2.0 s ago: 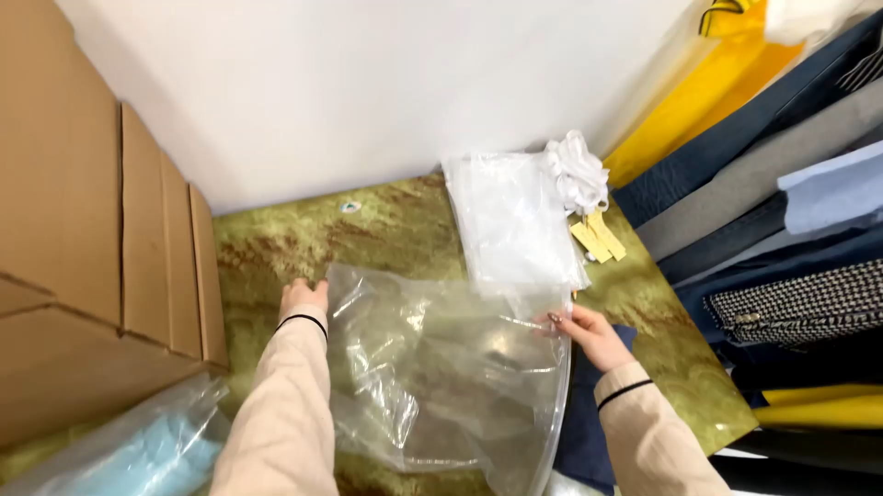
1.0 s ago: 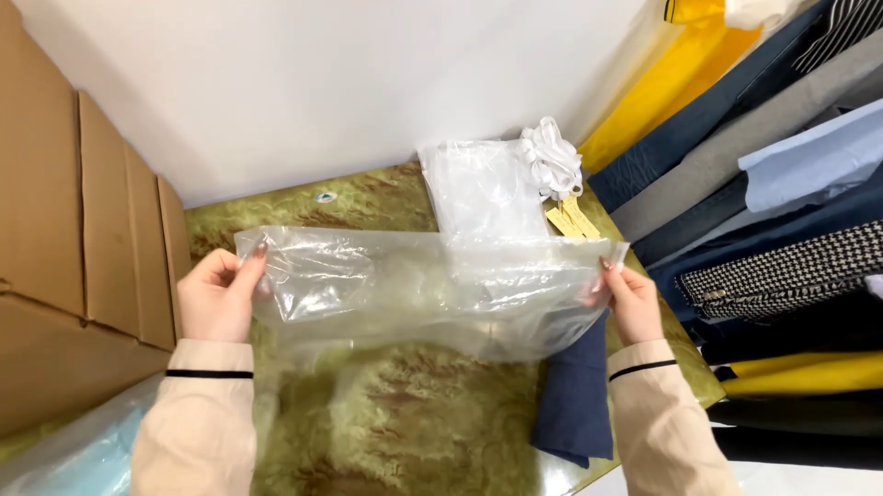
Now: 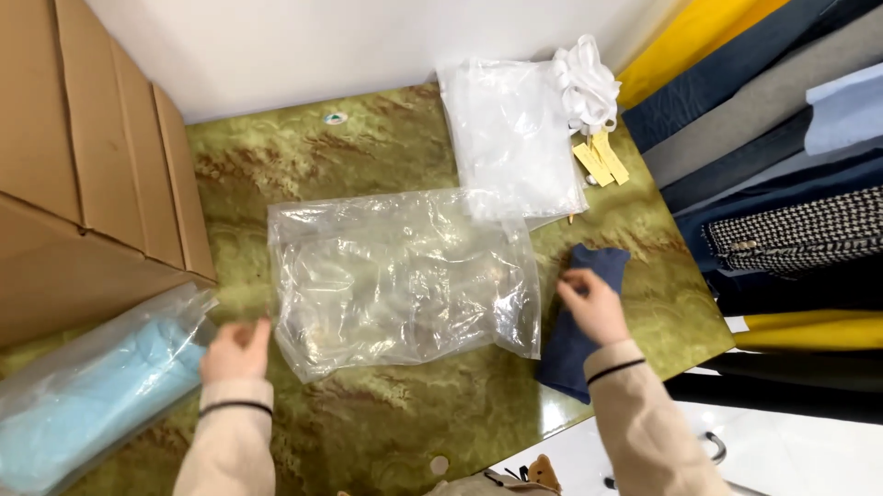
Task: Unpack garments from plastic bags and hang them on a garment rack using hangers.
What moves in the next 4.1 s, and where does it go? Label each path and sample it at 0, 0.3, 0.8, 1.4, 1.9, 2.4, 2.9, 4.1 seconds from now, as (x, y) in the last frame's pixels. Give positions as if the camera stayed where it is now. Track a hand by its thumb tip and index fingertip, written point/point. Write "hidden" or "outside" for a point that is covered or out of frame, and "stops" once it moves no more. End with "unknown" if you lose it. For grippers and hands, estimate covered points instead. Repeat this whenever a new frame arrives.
clear plastic bag: (403, 282) (402, 285) (398, 287) (402, 266) (431, 277) (421, 275) (419, 268) (433, 285)
left hand: (266, 318)/(249, 327) (302, 363)/(293, 384) (303, 376)/(305, 385) (284, 326)/(279, 334) (299, 367)/(294, 374) (290, 324)/(294, 344) (292, 327)/(288, 327) (302, 315)/(294, 311)
right hand: (560, 285)/(564, 278) (529, 313)/(539, 329) (520, 329)/(517, 342) (546, 276)/(538, 286) (580, 289)/(579, 309) (558, 293)/(561, 309) (556, 269)/(558, 280) (567, 278)/(567, 282)

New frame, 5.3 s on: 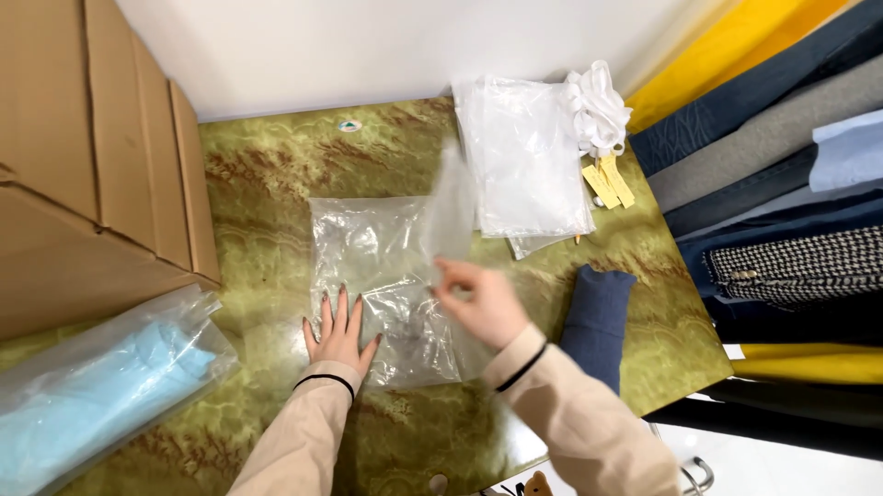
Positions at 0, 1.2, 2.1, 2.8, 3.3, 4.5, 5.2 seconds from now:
clear plastic bag: (393, 282) (377, 286) (378, 296) (378, 300) (383, 301) (525, 159) (530, 156)
left hand: (380, 337)/(360, 298) (342, 292)/(309, 265) (357, 268)/(340, 233) (349, 273)/(321, 241) (331, 296)/(325, 310) (515, 168)/(490, 137) (531, 166)/(507, 131)
right hand: (435, 294)/(439, 294) (365, 312)/(372, 271) (370, 247)/(382, 208) (412, 244)/(429, 221) (433, 282)/(436, 288) (547, 147)/(559, 125) (556, 129)/(566, 114)

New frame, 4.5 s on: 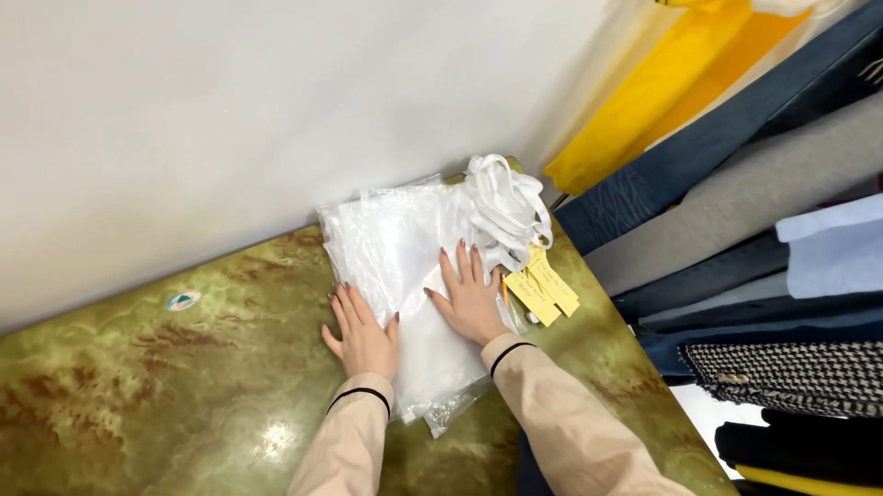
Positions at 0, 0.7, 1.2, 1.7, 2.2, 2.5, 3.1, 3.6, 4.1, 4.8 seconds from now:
navy blue T-shirt: (531, 468) (531, 468) (531, 468) (531, 468) (531, 468) (531, 468) outside (423, 494) outside outside
left hand: (395, 318)/(350, 290) (408, 323)/(362, 289) (395, 286)/(368, 254) (397, 290)/(367, 257) (379, 356)/(342, 320) outside outside outside outside outside
right hand: (428, 289)/(441, 252) (433, 265)/(449, 235) (400, 257)/(409, 217) (399, 268)/(410, 226) (423, 348)/(428, 297) (532, 468)/(581, 406) outside outside outside outside

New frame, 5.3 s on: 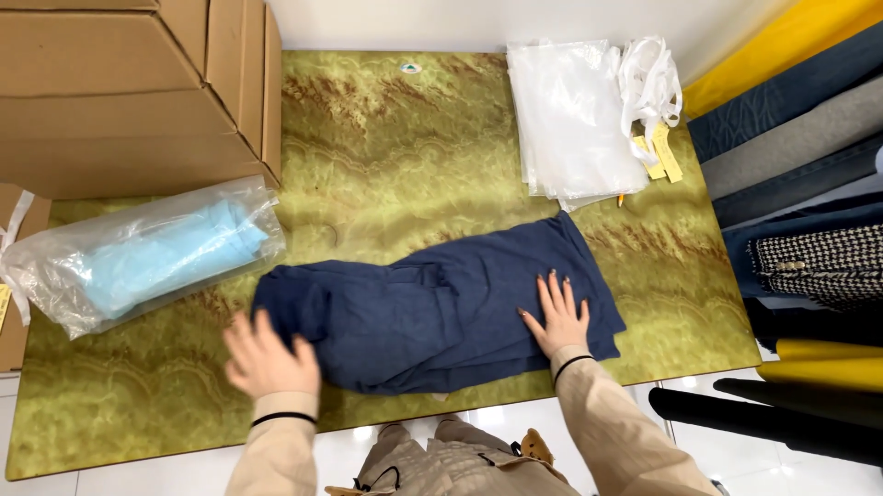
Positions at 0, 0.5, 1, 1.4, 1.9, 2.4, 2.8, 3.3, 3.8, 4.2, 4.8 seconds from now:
navy blue T-shirt: (441, 310) (474, 304) (455, 305) (449, 305) (464, 320) (481, 276) (478, 276) (475, 271) (487, 264) (456, 260) (446, 267)
left hand: (298, 342)/(260, 313) (366, 330)/(359, 308) (214, 359)/(172, 360) (327, 330)/(308, 313) (388, 326)/(352, 291) (426, 184)/(405, 148) (424, 270)/(415, 254) (413, 302)/(407, 288) (379, 294)/(378, 290) (348, 303)/(337, 316) (306, 319)/(306, 332)
right hand: (521, 315)/(540, 279) (562, 307)/(578, 275) (545, 294)/(557, 269) (450, 295)/(454, 276) (489, 311)/(501, 300) (498, 254)/(512, 246) (506, 258)/(513, 243) (498, 254)/(508, 247) (456, 265)/(460, 263) (404, 302)/(403, 300) (486, 236)/(494, 236)

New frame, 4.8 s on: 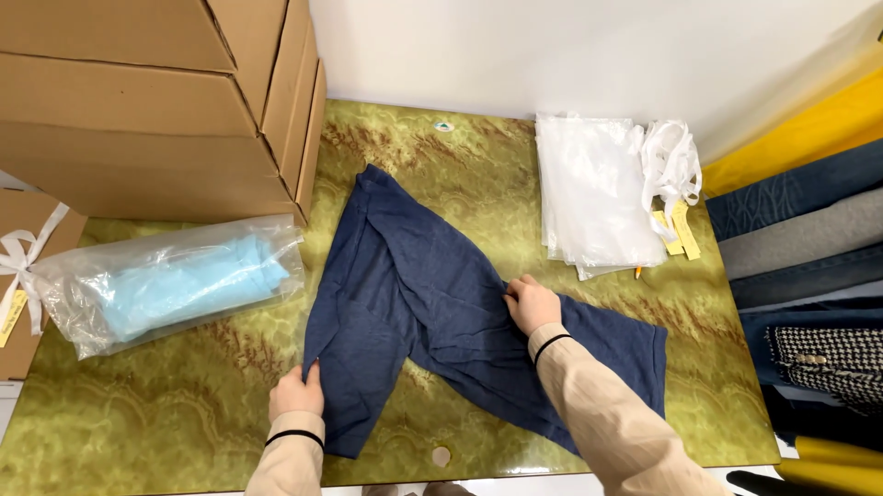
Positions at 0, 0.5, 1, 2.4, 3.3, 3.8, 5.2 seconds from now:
navy blue T-shirt: (455, 317) (445, 308) (441, 283) (450, 311) (493, 416) outside outside
left hand: (315, 363)/(312, 376) (282, 367)/(279, 385) (324, 324)/(306, 309) (388, 264)/(394, 255) (334, 396)/(335, 387) outside outside
right hand: (504, 297)/(512, 298) (574, 164)/(575, 169) (478, 174)/(484, 164) (431, 235)/(421, 224) (547, 323)/(561, 315) outside outside

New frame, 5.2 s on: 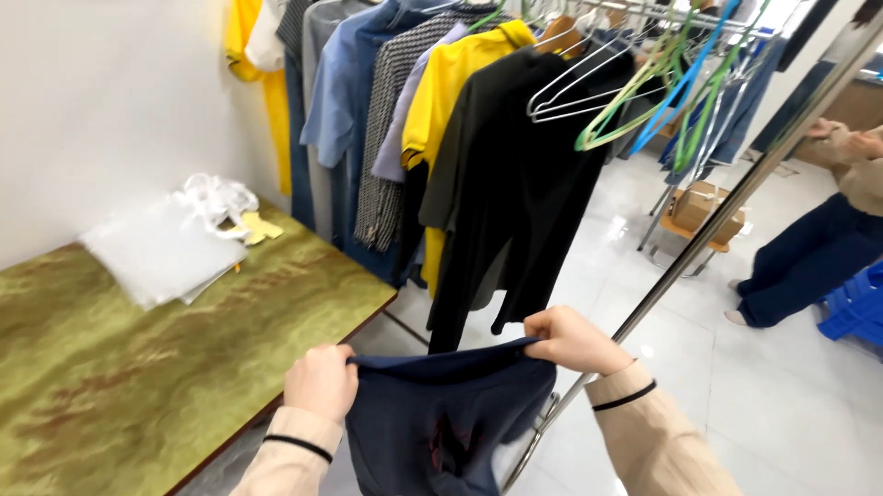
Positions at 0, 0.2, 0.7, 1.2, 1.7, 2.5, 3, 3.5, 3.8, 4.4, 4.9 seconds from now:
navy blue T-shirt: (441, 420) (464, 393) (451, 303) (415, 279) (404, 274) (407, 293) (367, 364) (307, 465) outside outside outside
white wire hanger: (593, 85) (593, 85) (593, 85) (571, 96) (575, 110) (578, 72) (478, 235) (442, 306) (435, 325) (360, 350) (356, 350)
left hand: (350, 365)/(351, 367) (369, 346)/(372, 343) (403, 282)/(399, 285) (406, 250)/(403, 254) (389, 247)/(385, 253) (391, 258)/(389, 265) (334, 295)/(329, 302) (226, 382)/(230, 375) (159, 429)/(167, 418) (106, 464)/(127, 461) (145, 431)/(160, 435)
right hand: (532, 349)/(547, 347) (518, 316)/(548, 317) (513, 266)/(519, 262) (554, 38)/(560, 50) (567, 55)/(586, 57) (564, 26)/(565, 30) (484, 266)/(480, 267) (512, 306)/(500, 315) (500, 312)/(486, 326) (411, 332)/(404, 341) (411, 326)/(402, 323)

